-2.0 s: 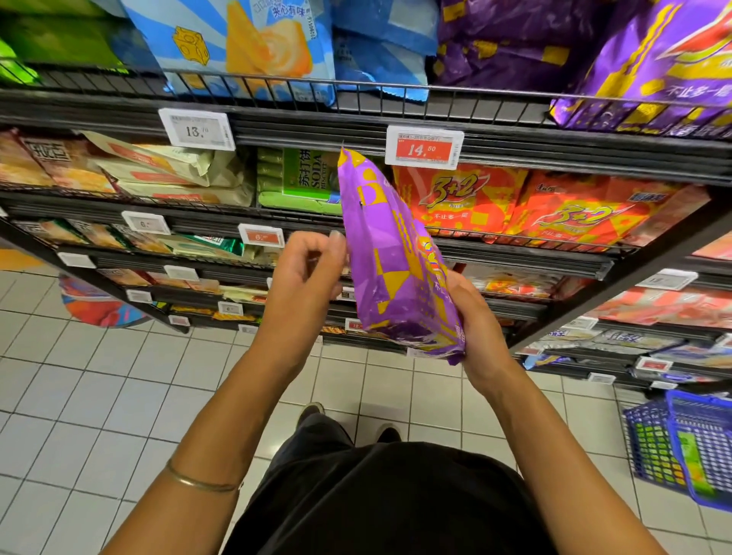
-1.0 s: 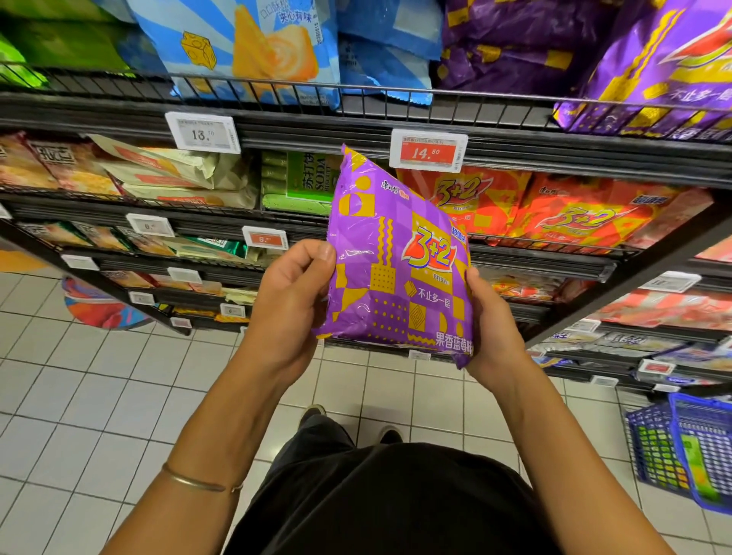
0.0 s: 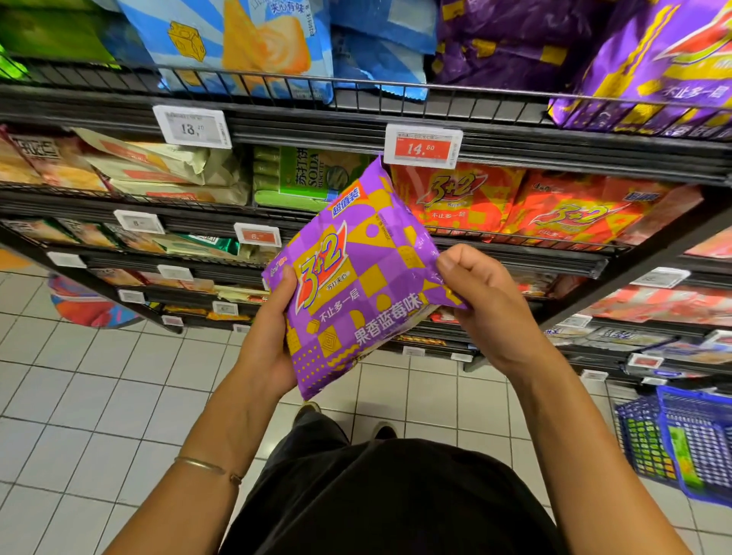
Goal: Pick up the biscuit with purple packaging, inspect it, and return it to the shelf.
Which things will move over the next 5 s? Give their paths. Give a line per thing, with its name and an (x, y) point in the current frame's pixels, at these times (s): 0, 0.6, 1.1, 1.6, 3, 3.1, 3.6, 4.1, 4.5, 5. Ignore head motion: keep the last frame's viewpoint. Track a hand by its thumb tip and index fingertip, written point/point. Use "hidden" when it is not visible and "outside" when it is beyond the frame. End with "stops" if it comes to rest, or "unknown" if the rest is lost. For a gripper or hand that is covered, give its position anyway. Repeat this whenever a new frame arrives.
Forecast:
purple 3+2 biscuit bag: (352, 278) (341, 280) (337, 280) (336, 277) (391, 298) (395, 296) stops
left hand: (299, 270)/(332, 274) (279, 267)/(314, 272) (272, 268)/(311, 273) (275, 261)/(313, 267) (344, 278)/(338, 254) (344, 267)/(342, 253) (331, 254)/(351, 265) (310, 245)/(345, 255) (330, 253)/(354, 251) (342, 267)/(351, 252)
right hand: (433, 256)/(434, 281) (431, 260)/(450, 296) (426, 285)/(435, 291) (435, 280)/(444, 291) (464, 241)/(421, 248) (475, 240)/(428, 248) (484, 246)/(438, 254) (473, 247)/(430, 256) (477, 248)/(435, 254) (472, 250)/(428, 259)

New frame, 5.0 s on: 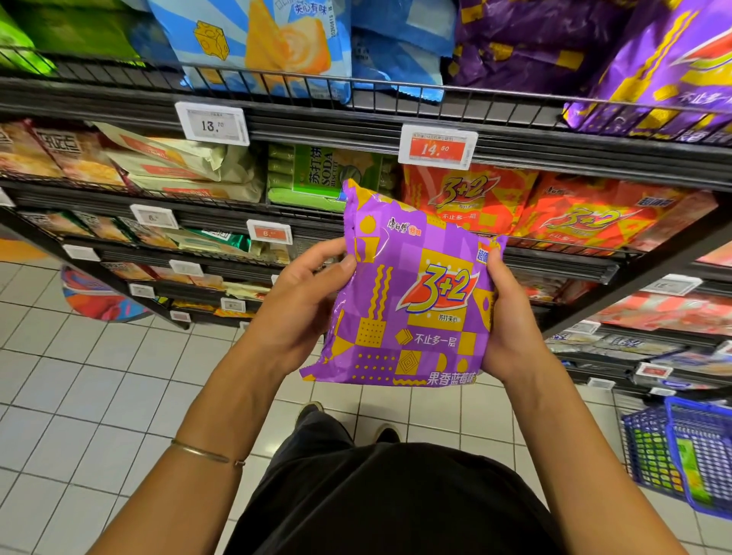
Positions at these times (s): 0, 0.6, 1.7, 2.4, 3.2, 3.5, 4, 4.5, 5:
purple 3+2 biscuit bag: (412, 293) (395, 292) (395, 312) (393, 297) (383, 288) (397, 280) (401, 293) (391, 307) (345, 261)
left hand: (355, 263)/(364, 249) (312, 253)/(350, 270) (306, 255)/(360, 280) (329, 262)/(358, 278) (322, 259)/(354, 275) (324, 244)/(355, 251) (335, 232)/(370, 245) (328, 249)/(355, 252) (307, 258)/(337, 272)
right hand: (483, 251)/(439, 259) (478, 245)/(437, 249) (460, 274)/(432, 265) (472, 255)/(429, 252) (456, 278)/(430, 256) (464, 267)/(432, 275) (450, 282)/(426, 299) (437, 294)/(412, 312) (434, 299)/(435, 302)

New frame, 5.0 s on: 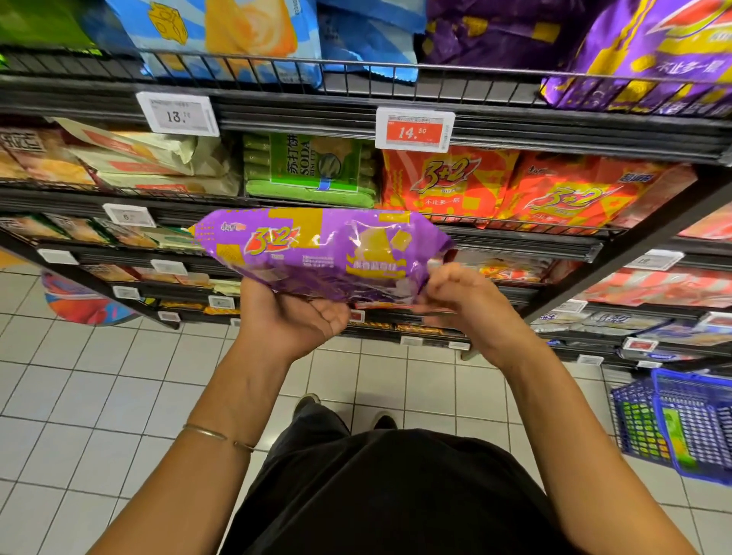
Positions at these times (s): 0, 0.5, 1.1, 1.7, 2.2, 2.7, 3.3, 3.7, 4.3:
purple 3+2 biscuit bag: (326, 252) (411, 239) (416, 269) (399, 249) (378, 257) (427, 157) outside outside outside
left hand: (286, 251)/(319, 264) (284, 243)/(349, 273) (357, 274)/(364, 258) (305, 244)/(362, 271) (301, 258)/(320, 235) (343, 145)/(334, 113) outside outside outside
right hand: (418, 286)/(419, 290) (461, 245)/(444, 231) (466, 252)/(447, 247) (435, 291)/(447, 231) (463, 239)/(441, 226) (498, 183)/(499, 137) outside outside (541, 21)/(561, 5)

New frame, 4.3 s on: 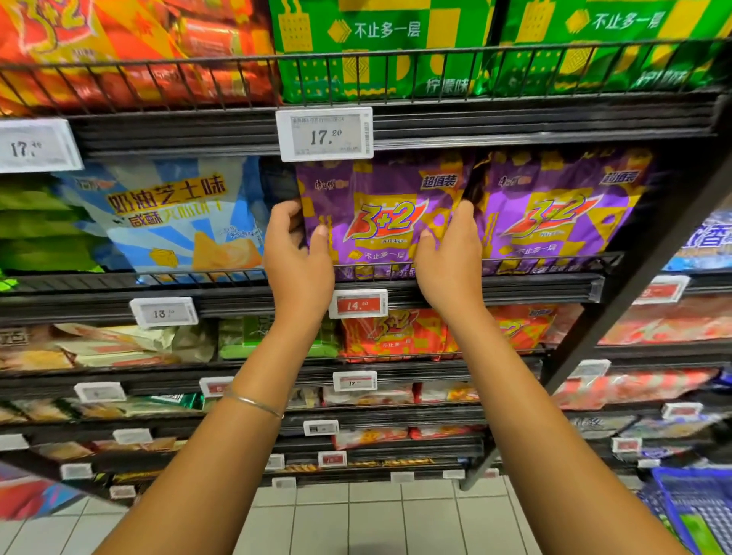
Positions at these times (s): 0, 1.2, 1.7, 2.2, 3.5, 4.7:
purple 3+2 biscuit bag: (557, 215) (557, 215) (551, 197) (536, 210) outside outside
left hand: (319, 226)/(309, 209) (506, 250)/(466, 210) (500, 223)/(478, 209) (519, 237)/(467, 201) outside outside
right hand: (430, 234)/(440, 224) (582, 235)/(628, 218) (606, 198)/(625, 206) (635, 218)/(613, 213) (610, 548)/outside outside

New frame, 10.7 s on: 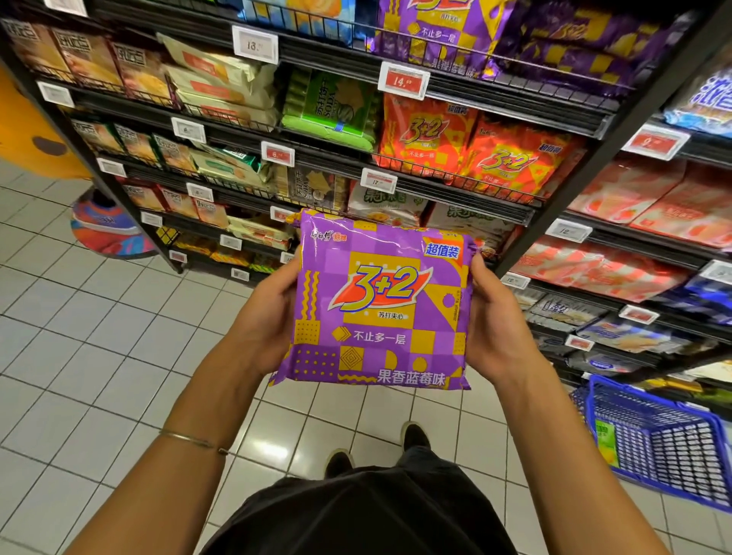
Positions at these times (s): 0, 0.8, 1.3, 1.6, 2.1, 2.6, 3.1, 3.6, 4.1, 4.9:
purple 3+2 biscuit bag: (381, 303) (376, 315) (376, 298) (384, 300) (384, 315) (370, 314) (382, 318) (375, 311) (370, 324) (368, 323)
left hand: (307, 253)/(346, 262) (311, 278)/(334, 292) (295, 246)/(346, 264) (308, 242)/(333, 251) (291, 235)/(299, 254) (265, 226)/(284, 245) (289, 241)/(298, 255) (289, 250)/(334, 268) (317, 274)/(340, 282) (315, 274)/(334, 281)
right hand: (466, 259)/(430, 262) (454, 271)/(452, 282) (446, 265)/(415, 277) (461, 265)/(425, 277) (453, 275)/(422, 285) (447, 264)/(420, 279) (453, 273)/(420, 285) (444, 266)/(418, 278) (448, 251)/(431, 265) (464, 262)/(453, 263)

